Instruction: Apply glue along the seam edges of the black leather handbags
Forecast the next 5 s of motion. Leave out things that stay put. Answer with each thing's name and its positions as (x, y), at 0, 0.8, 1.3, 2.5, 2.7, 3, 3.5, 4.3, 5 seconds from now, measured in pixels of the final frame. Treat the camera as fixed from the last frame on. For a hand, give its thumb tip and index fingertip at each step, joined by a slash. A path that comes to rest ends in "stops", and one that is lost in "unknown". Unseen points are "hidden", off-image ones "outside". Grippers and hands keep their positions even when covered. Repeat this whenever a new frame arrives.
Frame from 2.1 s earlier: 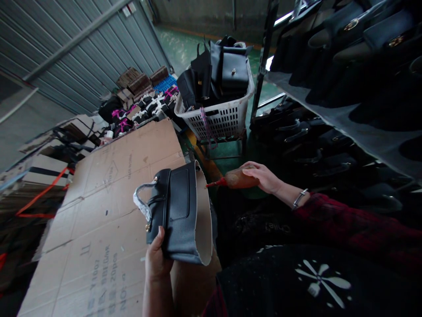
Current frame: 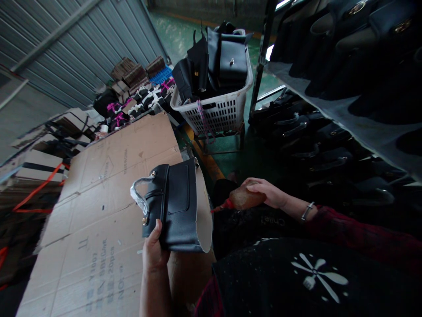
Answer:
black leather handbag: (177, 207) (177, 207) (177, 206) (178, 205) (178, 205) (179, 205) (179, 205) (180, 210) (157, 197)
glue bottle with red nozzle: (243, 198) (243, 197) (243, 202) (248, 216) (248, 222) (251, 202) (251, 220) (252, 210) (259, 197)
left hand: (161, 220)/(163, 216) (161, 219)/(164, 216) (162, 218)/(163, 215) (164, 217)/(163, 213) (165, 216)/(163, 211) (166, 216)/(164, 211) (165, 217)/(164, 211) (150, 195)/(141, 193) (139, 225)/(137, 223)
right hand: (247, 189)/(244, 187) (248, 187)/(245, 186) (247, 193)/(244, 191) (252, 207)/(247, 203) (253, 211)/(247, 208) (256, 196)/(252, 192) (255, 208)/(249, 205) (260, 197)/(253, 199) (268, 186)/(259, 186)

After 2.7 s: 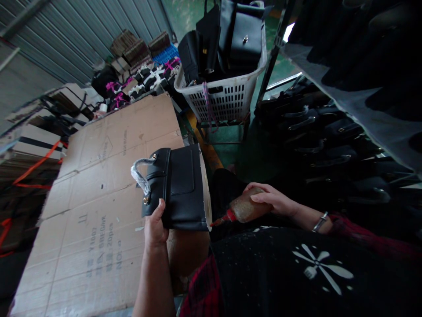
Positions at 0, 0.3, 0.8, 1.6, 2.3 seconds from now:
black leather handbag: (176, 188) (177, 189) (178, 188) (178, 193) (156, 179)
glue bottle with red nozzle: (245, 208) (249, 190) (248, 206) (250, 197) (259, 185)
left hand: (163, 198)/(161, 194) (164, 198)/(163, 193) (163, 198)/(162, 193) (148, 176)/(140, 174) (137, 203)/(135, 202)
right hand: (251, 198)/(246, 195) (255, 183)/(251, 181) (254, 196)/(247, 193) (259, 186)/(252, 187) (269, 175)/(259, 175)

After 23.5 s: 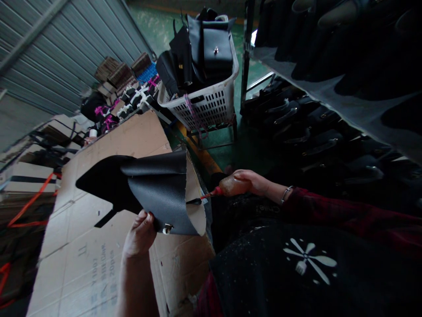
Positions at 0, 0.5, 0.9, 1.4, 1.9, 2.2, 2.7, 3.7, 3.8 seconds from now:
black leather handbag: (160, 191) (160, 191) (160, 192) (160, 191) (160, 191) (161, 191) (160, 195) (158, 210) hidden
left hand: (152, 214)/(154, 208) (152, 214)/(153, 209) (153, 215)/(154, 211) (153, 215)/(154, 211) (153, 215)/(155, 210) (153, 215)/(155, 211) (155, 220)/(151, 221) (158, 236)/(158, 233) unknown

